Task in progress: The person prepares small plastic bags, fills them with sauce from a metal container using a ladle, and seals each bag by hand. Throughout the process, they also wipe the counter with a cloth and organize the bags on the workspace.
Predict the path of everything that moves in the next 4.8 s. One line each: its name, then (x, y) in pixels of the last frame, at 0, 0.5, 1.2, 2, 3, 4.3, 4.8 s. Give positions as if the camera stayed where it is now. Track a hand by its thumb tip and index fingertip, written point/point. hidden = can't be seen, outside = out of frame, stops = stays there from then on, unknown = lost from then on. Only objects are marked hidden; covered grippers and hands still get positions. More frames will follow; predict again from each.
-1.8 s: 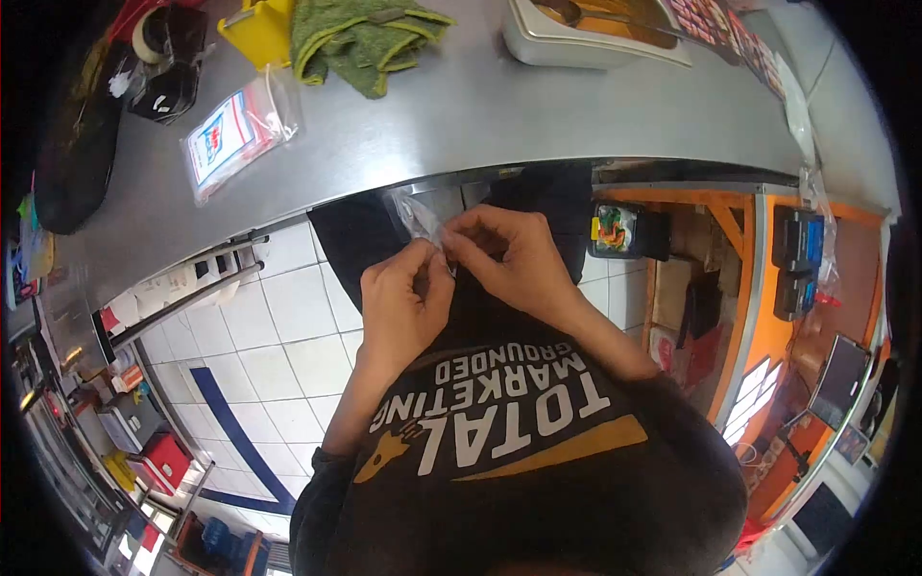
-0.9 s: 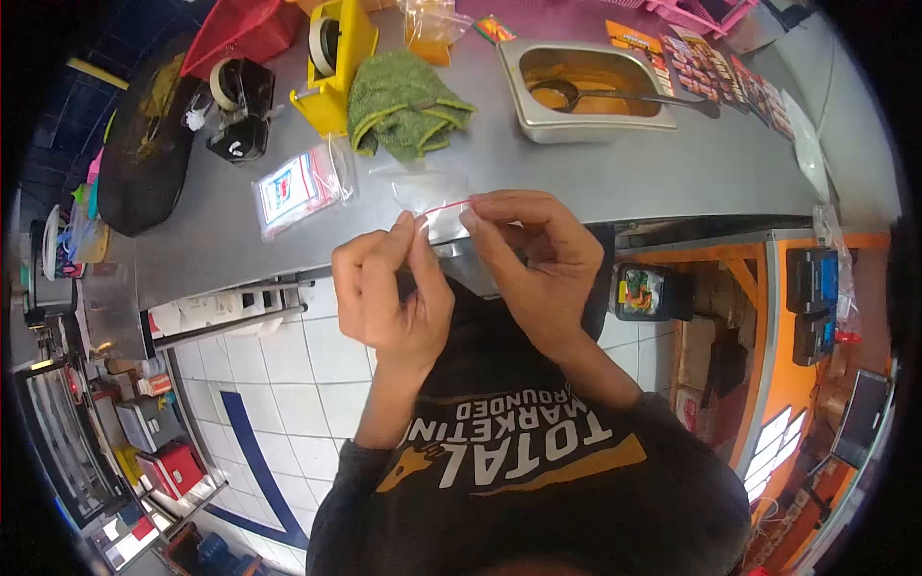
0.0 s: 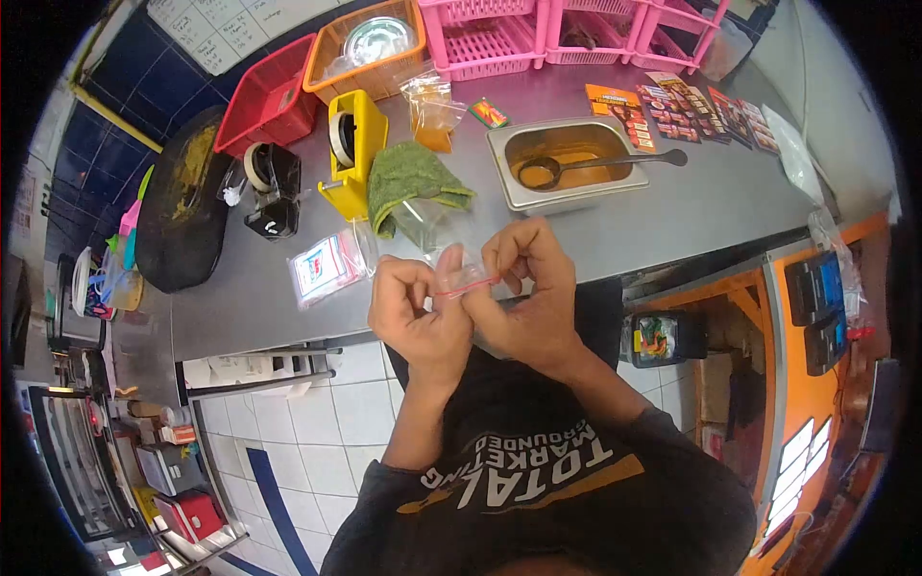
small clear zip bag: (447, 248) (450, 243) (485, 240) (476, 201) (531, 126) (540, 126) (539, 139)
dark long-handled ladle: (599, 163) (599, 163) (599, 163) (604, 178) (644, 91) (672, 99) (602, 164)
left hand: (448, 257)/(428, 293) (465, 260)/(437, 277) (477, 249)/(482, 193) (481, 222)/(473, 175) (548, 134)/(526, 105) (562, 129)/(535, 104) (553, 152)/(529, 111)
right hand: (465, 281)/(499, 264) (471, 222)/(502, 225) (592, 232)/(596, 206) (659, 162)/(638, 167) (737, 106)/(711, 102) (778, 141)/(745, 122) (700, 158)/(721, 148)

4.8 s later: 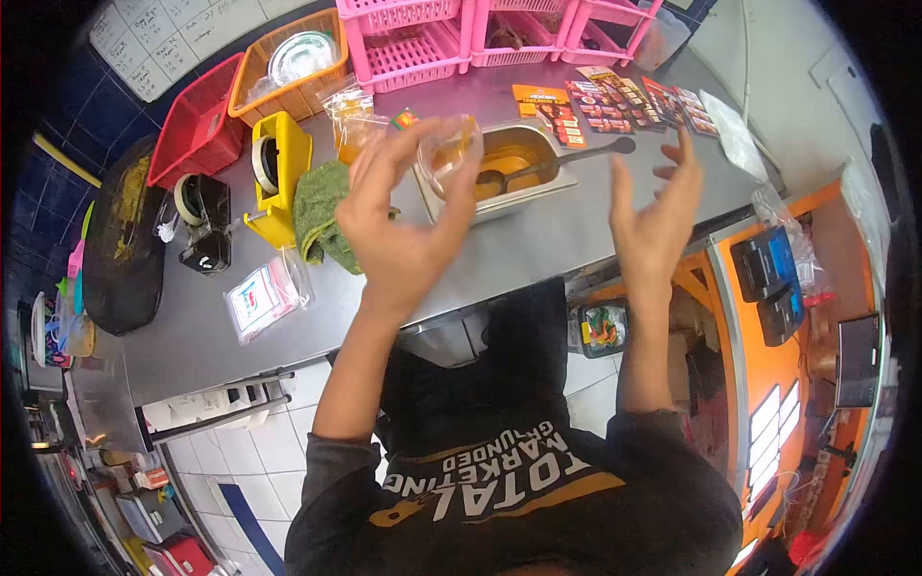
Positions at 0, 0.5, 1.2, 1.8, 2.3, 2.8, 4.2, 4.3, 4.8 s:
small clear zip bag: (451, 154) (453, 342) (462, 361) (456, 330) (446, 307) (419, 284) (373, 164) (372, 151) (362, 134)
left hand: (467, 166)/(440, 126) (458, 354)/(442, 327) (441, 357)/(449, 354) (448, 344)/(439, 309) (433, 305)/(436, 292) (432, 305)/(432, 295) (354, 147)/(352, 144) (346, 137)/(343, 134) (336, 124)/(332, 127)
right hand: (630, 154)/(652, 142) (476, 344)/(469, 342) (473, 357)/(466, 356) (473, 321)/(491, 318) (460, 297)/(464, 285) (421, 272)/(428, 268) (374, 139)/(380, 127) (376, 120)/(385, 111) (378, 103)/(392, 105)

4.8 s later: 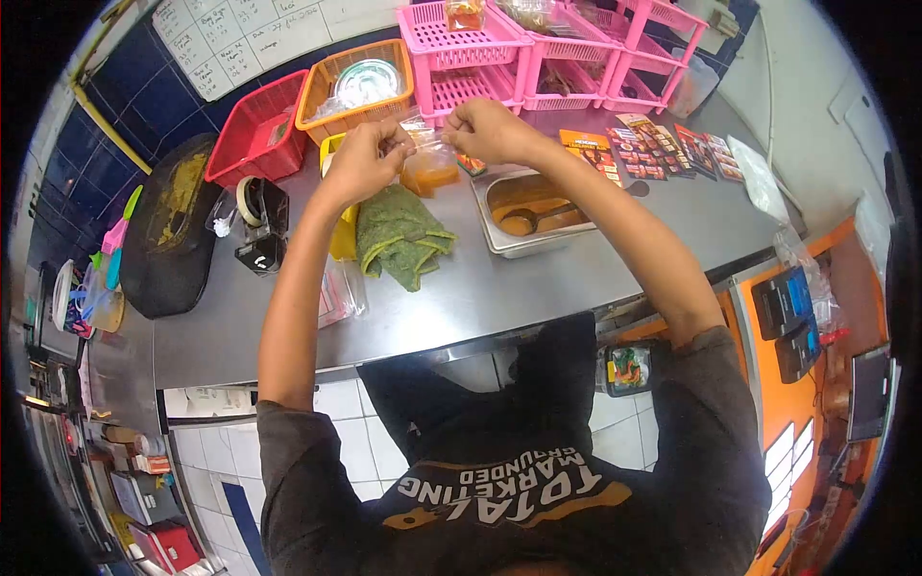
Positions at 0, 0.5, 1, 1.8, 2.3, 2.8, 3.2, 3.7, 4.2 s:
pack of small plastic bags: (337, 295) (337, 295) (337, 295) (326, 295) (323, 303) stops
small clear zip bag: hidden hidden hidden hidden hidden hidden (340, 307) (365, 300) (447, 363)
left hand: (408, 151)/(404, 153) (407, 161)/(402, 165) (398, 141)/(399, 133) (339, 307)/(323, 275) (330, 333)/(316, 281) (329, 336)/(317, 284) (328, 336)/(317, 284) (321, 328)/(304, 282) (449, 392)/(444, 386)
right hand: (445, 137)/(457, 140) (451, 152)/(461, 153) (440, 118)/(440, 115) (386, 295)/(389, 289) (357, 312)/(350, 298) (358, 314)/(347, 305) (366, 309)/(356, 302) (398, 297)/(390, 288) (455, 385)/(453, 375)

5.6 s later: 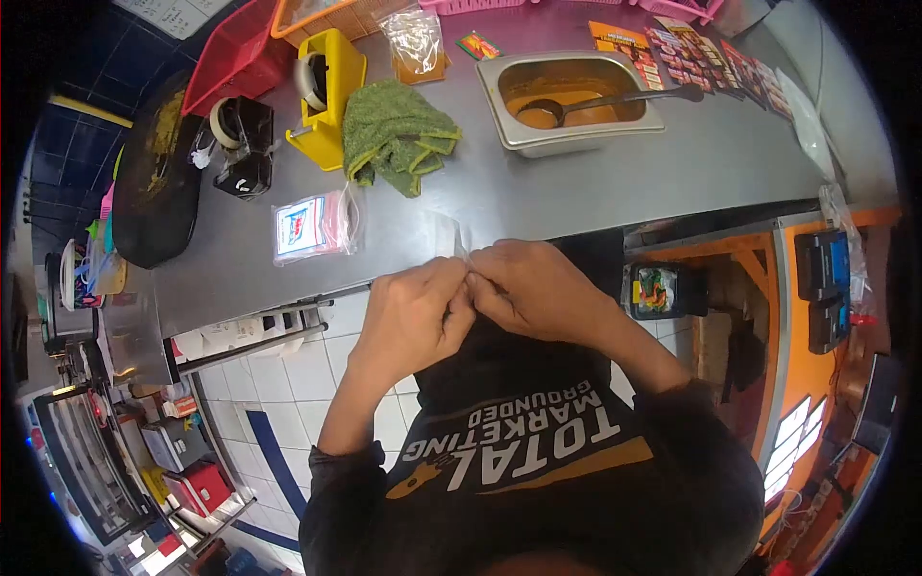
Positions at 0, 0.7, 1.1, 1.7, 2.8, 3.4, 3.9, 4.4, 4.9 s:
small clear zip bag: (449, 239) (429, 198) (418, 173) (434, 180) (318, 259) (364, 209) (495, 242) (451, 168) (462, 153)
left hand: (461, 285)/(450, 293) (429, 233)/(421, 246) (415, 200)/(419, 180) (395, 193)/(405, 179) (330, 280)/(311, 295) (371, 236)/(332, 228) (483, 241)/(512, 178) (464, 188)/(452, 128) (469, 172)/(461, 116)
right hand: (473, 285)/(488, 283) (471, 211)/(484, 198) (470, 187)/(478, 166) (471, 169)/(474, 153) (351, 274)/(367, 242) (389, 183)/(408, 179) (476, 199)/(445, 171) (680, 84)/(661, 91) (687, 88)/(663, 98)

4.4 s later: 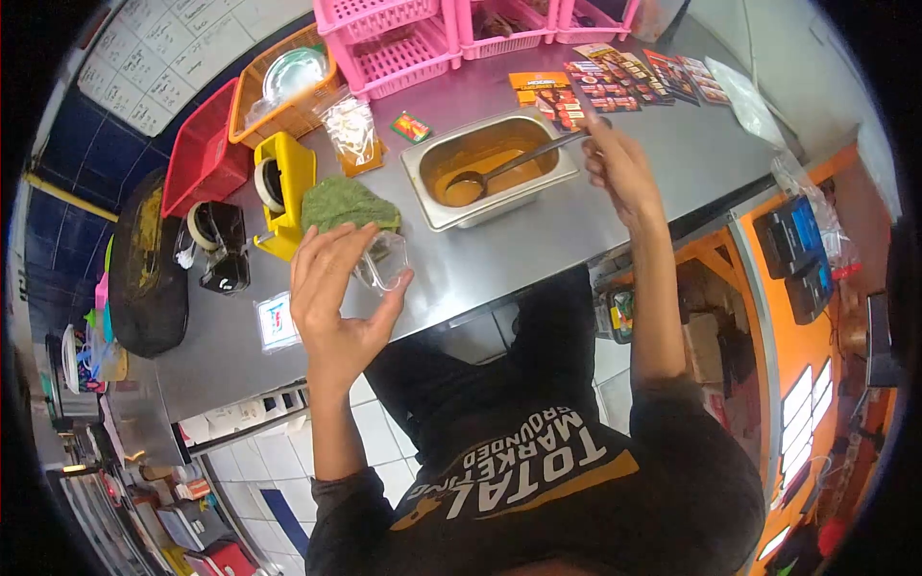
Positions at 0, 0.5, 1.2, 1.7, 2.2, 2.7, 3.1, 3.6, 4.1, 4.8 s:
small clear zip bag: (382, 264) (391, 247) (412, 147) (433, 129) (446, 142) (449, 138) (440, 131) (490, 314) (481, 350) (494, 365)
dark long-handled ladle: (526, 157) (529, 171) (549, 98) (536, 53) (553, 60) (561, 83) (560, 144) (537, 157) stops
left hand: (398, 276)/(375, 231) (401, 261)/(383, 216) (427, 160)/(405, 130) (454, 135)/(424, 111) (468, 134)/(430, 108) (468, 134)/(437, 112) (463, 137)/(427, 109) (500, 327)/(480, 289) (463, 364)/(473, 352) (482, 364)/(478, 361)
right hand: (589, 119)/(576, 131) (591, 126)/(572, 141) (641, 83)/(621, 87) (655, 29)/(627, 34) (688, 31)/(651, 30) (700, 81)/(664, 68) (633, 106)/(615, 118) (506, 328)/(494, 320) (493, 361)/(492, 353) (505, 365)/(504, 362)

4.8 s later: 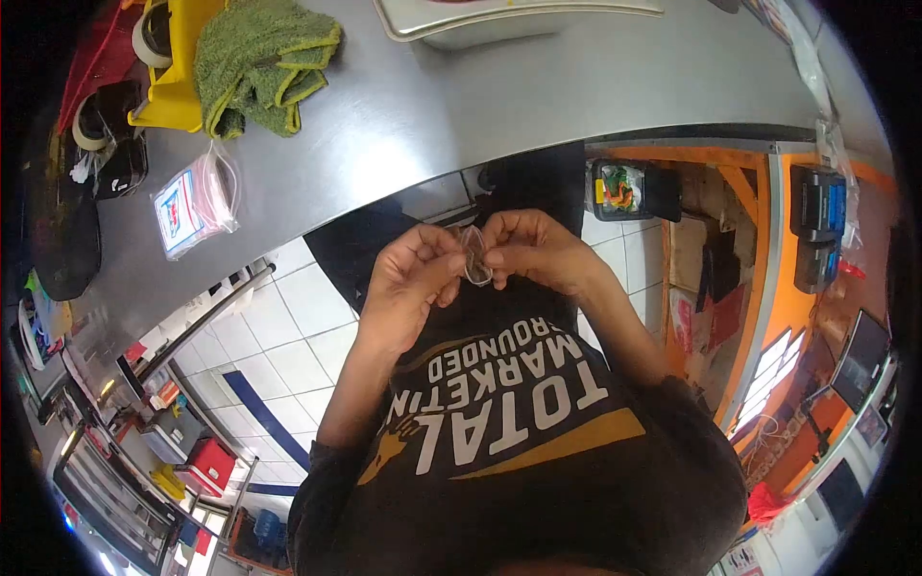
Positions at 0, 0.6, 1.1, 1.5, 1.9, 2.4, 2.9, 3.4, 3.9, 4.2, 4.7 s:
green cloth: (262, 65) (262, 65) (262, 65) (262, 65) (262, 65) (262, 65) (262, 65) (262, 65) (262, 65) (252, 58) (269, 41)
small clear zip bag: (475, 256) (464, 237) (443, 262) (379, 280) (391, 373) (401, 404) (363, 412) (190, 270) outside outside outside
left hand: (458, 254)/(453, 250) (443, 245)/(445, 224) (405, 228)/(398, 206) (401, 224)/(401, 206) (360, 270)/(359, 236) (375, 271)/(374, 267) (333, 259)/(317, 255) (227, 185)/(217, 183) outside outside (205, 107)/(213, 69)
right hand: (490, 257)/(488, 251) (478, 245)/(500, 217) (476, 230)/(481, 196) (408, 237)/(410, 204) (440, 289)/(438, 231) (425, 328)/(453, 277) (405, 295)/(424, 253) (347, 156)/(361, 125) (255, 113)/(225, 54) (297, 111)/(258, 72) (307, 98)/(278, 69)

